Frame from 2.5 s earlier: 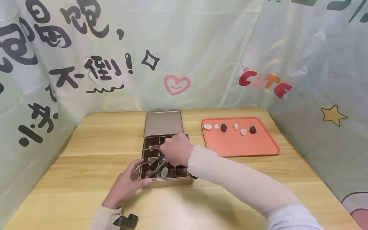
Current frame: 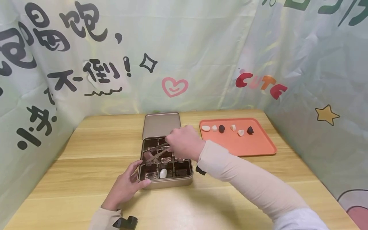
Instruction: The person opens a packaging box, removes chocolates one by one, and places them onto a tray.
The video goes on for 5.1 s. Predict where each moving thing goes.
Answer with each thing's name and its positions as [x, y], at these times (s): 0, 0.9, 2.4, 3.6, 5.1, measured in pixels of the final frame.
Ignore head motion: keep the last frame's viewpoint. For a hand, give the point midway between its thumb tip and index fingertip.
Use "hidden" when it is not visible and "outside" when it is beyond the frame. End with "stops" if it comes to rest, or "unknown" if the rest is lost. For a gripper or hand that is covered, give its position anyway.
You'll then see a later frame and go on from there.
metal tongs: [160, 149] [184, 137] [220, 137] [217, 137] [183, 156]
brown rectangular chocolate: [148, 156] [171, 139] [208, 138] [208, 142] [208, 142]
right hand: [175, 150] [197, 138] [233, 140] [229, 141] [196, 155]

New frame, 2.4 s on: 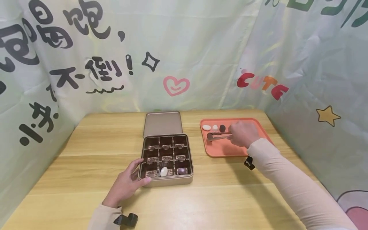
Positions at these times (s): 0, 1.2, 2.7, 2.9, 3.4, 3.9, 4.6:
metal tongs: [221, 136] [218, 136] [184, 154] [180, 157] [174, 162] [171, 164] [171, 164]
right hand: [234, 140] [230, 141] [198, 154] [194, 155] [187, 160] [184, 157] [185, 153]

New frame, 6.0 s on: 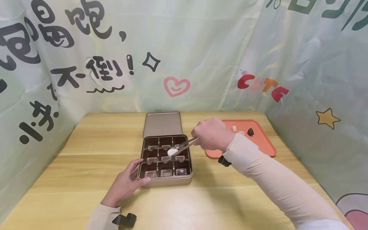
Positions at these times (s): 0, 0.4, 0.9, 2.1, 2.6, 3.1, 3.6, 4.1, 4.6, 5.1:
metal tongs: [185, 146] [195, 138] [208, 131] [228, 137] [230, 137] [231, 134] [223, 134] [214, 134] [201, 142] [194, 154]
white oval chocolate: [173, 152] [181, 143] [195, 134] [217, 138] [219, 138] stops
right hand: [200, 145] [211, 139] [223, 134] [242, 139] [244, 140] [245, 138] [237, 136] [227, 136] [216, 143] [206, 153]

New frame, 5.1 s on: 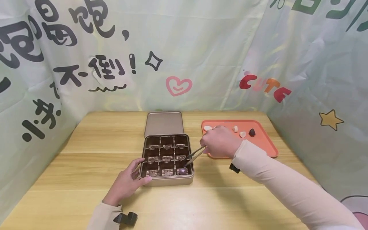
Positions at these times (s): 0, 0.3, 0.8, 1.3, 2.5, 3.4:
metal tongs: [195, 154] [190, 159] [187, 161] [188, 153] [230, 139] [247, 141]
dark purple-tinted chocolate: [182, 171] [182, 171] [180, 169] [179, 161] [216, 137] [231, 139]
right hand: [208, 153] [203, 155] [201, 153] [203, 152] [242, 146] [259, 148]

